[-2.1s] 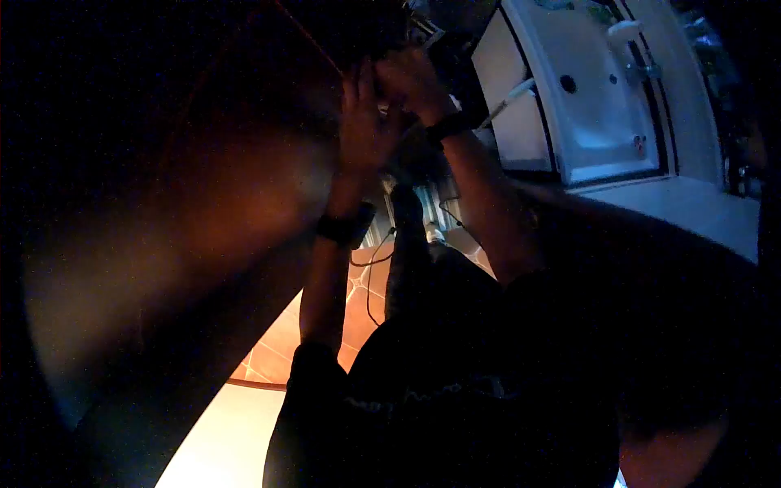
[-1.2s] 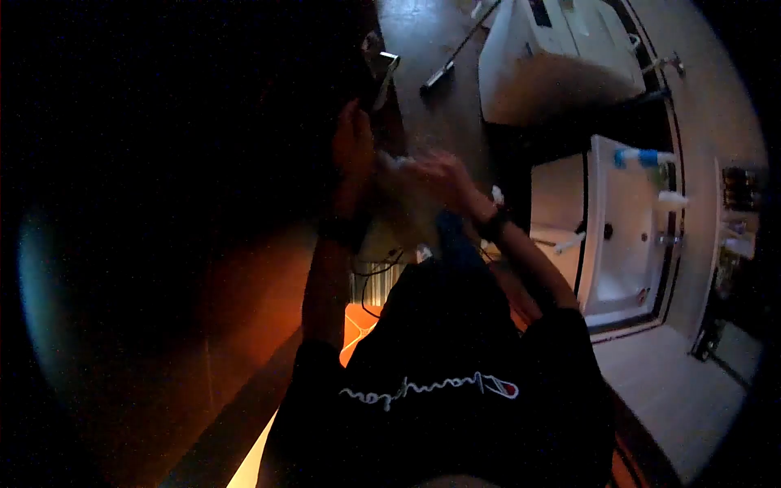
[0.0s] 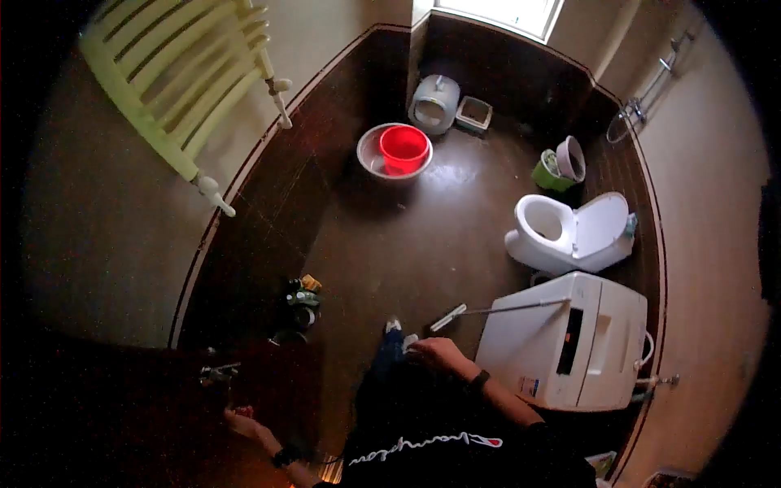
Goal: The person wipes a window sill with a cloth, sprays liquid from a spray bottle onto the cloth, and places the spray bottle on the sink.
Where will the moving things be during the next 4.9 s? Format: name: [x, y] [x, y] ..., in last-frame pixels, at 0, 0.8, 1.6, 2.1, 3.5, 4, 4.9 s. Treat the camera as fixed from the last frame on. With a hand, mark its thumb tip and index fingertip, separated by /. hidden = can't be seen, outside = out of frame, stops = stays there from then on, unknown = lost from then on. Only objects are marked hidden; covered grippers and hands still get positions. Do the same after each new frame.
dark wooden door: [195, 415] [212, 477] [345, 158] [345, 158] hidden hidden hidden
light grey cloth: [411, 344] [398, 270] [473, 148] [482, 119] [529, 64] [533, 47] [530, 41]
left hand: [229, 404]/[238, 402] [254, 440]/[252, 438] [463, 167]/[463, 158] [477, 124]/[472, 127] [523, 61]/[518, 67] [528, 47]/[525, 45] [531, 41]/[530, 43]
right hand: [416, 355]/[414, 347] [430, 260]/[423, 257] [479, 140]/[474, 131] [471, 101]/[460, 98] [531, 65]/[527, 67] [531, 48]/[528, 48] [531, 42]/[529, 45]

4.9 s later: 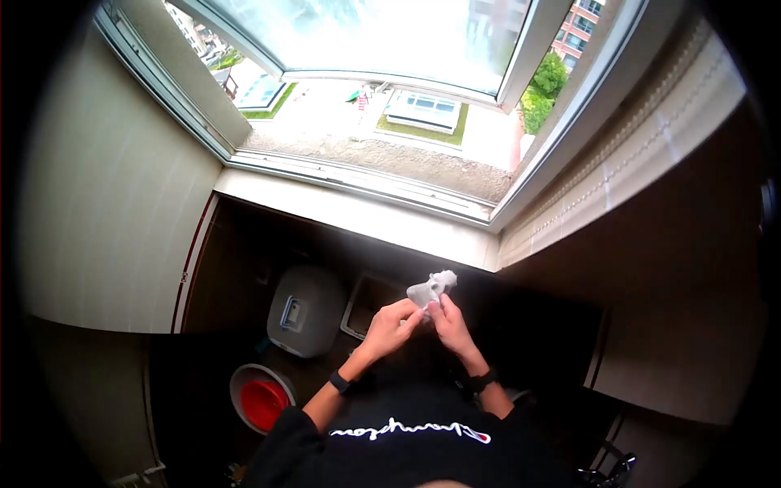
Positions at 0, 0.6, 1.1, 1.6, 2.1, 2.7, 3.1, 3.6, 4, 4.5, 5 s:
light grey cloth: [431, 289] [443, 284] [437, 293] [438, 283] [461, 243] [416, 229] [352, 209] [271, 189] [233, 179] [236, 176] [342, 207]
left hand: [422, 315]/[420, 315] [432, 306]/[426, 301] [399, 278]/[409, 282] [403, 272]/[412, 274] [470, 267]/[459, 245] [422, 249]/[408, 232] [354, 224]/[344, 209] [270, 196]/[268, 190] [233, 186]/[232, 180] [227, 183]/[229, 178] [340, 240]/[337, 223]
right hand: [430, 301]/[426, 300] [437, 309]/[437, 299] [461, 295]/[468, 277] [474, 287]/[483, 268] [451, 269]/[460, 248] [419, 256]/[417, 234] [355, 232]/[349, 211] [272, 205]/[270, 190] [232, 191]/[230, 179] [227, 192]/[227, 179] [333, 235]/[341, 215]

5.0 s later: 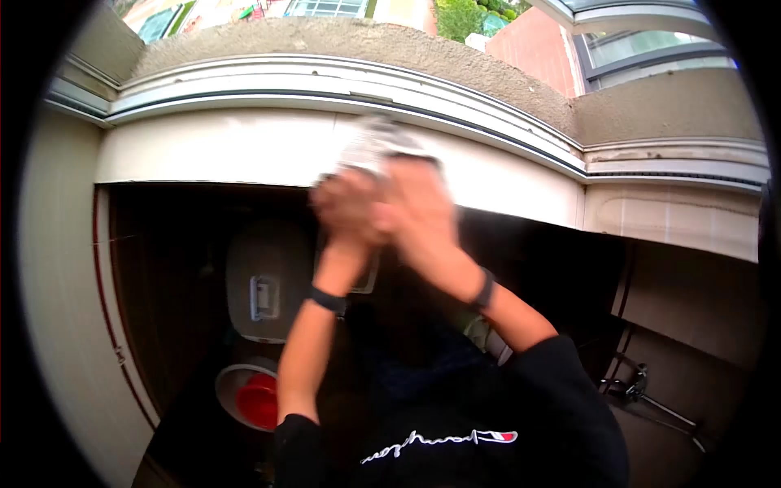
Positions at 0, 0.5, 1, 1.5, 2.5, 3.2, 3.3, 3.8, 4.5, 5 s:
light grey cloth: [381, 149] [559, 211] [247, 158] [449, 204] [334, 177] [343, 164] [338, 190] [339, 290] [336, 413] outside
left hand: [391, 212]/[363, 177] [543, 252]/[555, 235] [260, 198]/[235, 165] [470, 237]/[434, 199] unknown
right hand: [377, 207]/[389, 166] [523, 220]/[542, 203] [269, 185]/[254, 154] [465, 217]/[468, 192] [376, 188]/[345, 157] [376, 174]/[343, 138] [372, 197]/[336, 164] [353, 290]/[322, 276] [344, 410]/[333, 420] outside

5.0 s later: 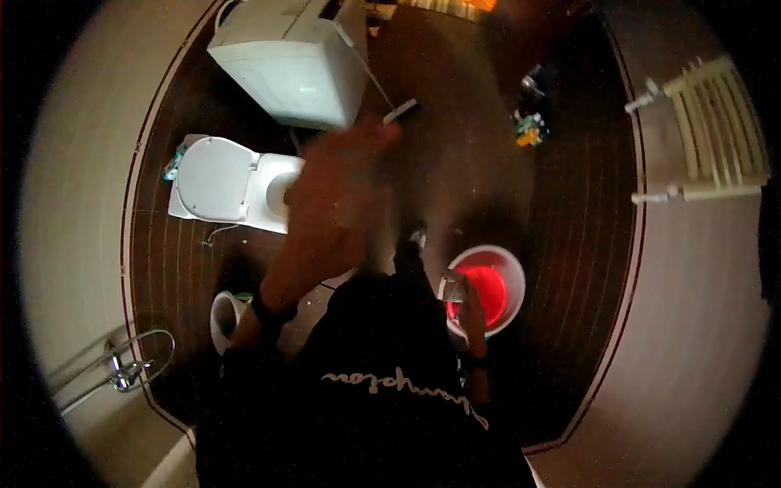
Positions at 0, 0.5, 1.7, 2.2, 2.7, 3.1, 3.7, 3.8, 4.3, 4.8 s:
light grey cloth: [453, 290] [383, 112] [391, 29] [468, 23] outside outside outside outside outside outside
right hand: [465, 302]/[469, 278] [414, 133]/[398, 98] [406, 44]/[399, 32] [482, 25]/[479, 20] outside outside outside outside outside outside

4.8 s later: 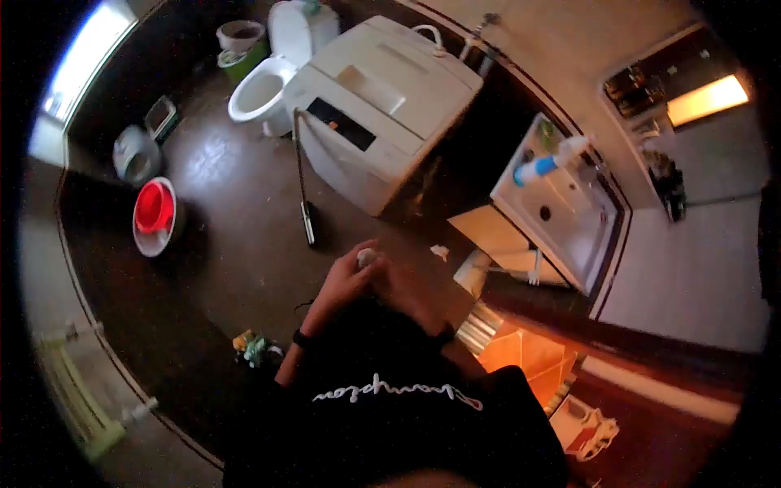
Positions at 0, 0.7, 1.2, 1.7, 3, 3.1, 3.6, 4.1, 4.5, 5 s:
light grey cloth: [366, 257] [354, 239] [422, 212] [523, 261] [533, 265] [530, 265] [489, 267] [450, 282] [462, 282] [420, 296]
blue and white spray bottle: [542, 167] [542, 167] [537, 171] [552, 192] [557, 190] [558, 192] [518, 192] [474, 194] [469, 196] [424, 210]
left hand: [379, 267]/[376, 250] [334, 225]/[340, 226] [433, 211]/[433, 208] [543, 222]/[520, 209] [555, 228]/[532, 213] [551, 228]/[531, 213] [507, 233]/[487, 213] [446, 248]/[442, 227] [469, 242]/[448, 221] [421, 263]/[404, 238]
right hand: [369, 278]/[371, 254] [534, 173]/[555, 171] [548, 164]/[547, 161] [601, 159]/[572, 154] [627, 158]/[581, 119] [629, 154]/[582, 114] [570, 145]/[539, 123] [530, 125]/[512, 131] [496, 124]/[487, 139] [447, 146]/[405, 145]

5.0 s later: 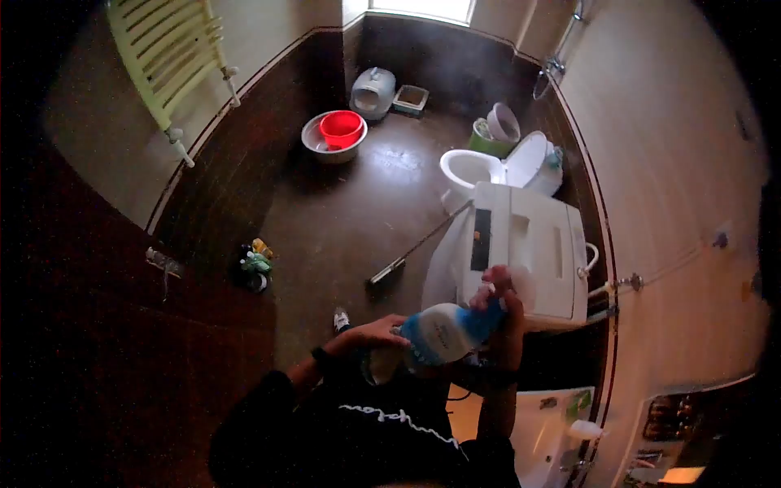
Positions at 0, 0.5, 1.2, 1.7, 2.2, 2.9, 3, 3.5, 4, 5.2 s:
light grey cloth: [381, 364] [332, 279] [270, 241] [285, 184] [351, 138] hidden hidden hidden [423, 67] [424, 53]
blue and white spray bottle: [455, 327] [358, 237] [266, 179] [323, 132] [351, 109] [389, 70] [387, 65] [404, 62] [426, 51] [426, 44]
left hand: [411, 347]/[422, 330] [330, 250]/[343, 251] [265, 221]/[271, 221] [270, 169]/[275, 174] [360, 136]/[342, 119] [397, 89]/[386, 83] [397, 84]/[386, 81] [410, 73]/[400, 70] [432, 60]/[421, 59] [432, 48]/[422, 51]
right hand: [514, 292]/[495, 268] [348, 223]/[352, 219] [263, 166]/[265, 171] [318, 123]/[320, 126] [341, 90]/[342, 89] [377, 56]/[380, 59] [376, 47]/[378, 50] [396, 51]/[397, 55] [419, 42]/[419, 45] [420, 38]/[418, 40]

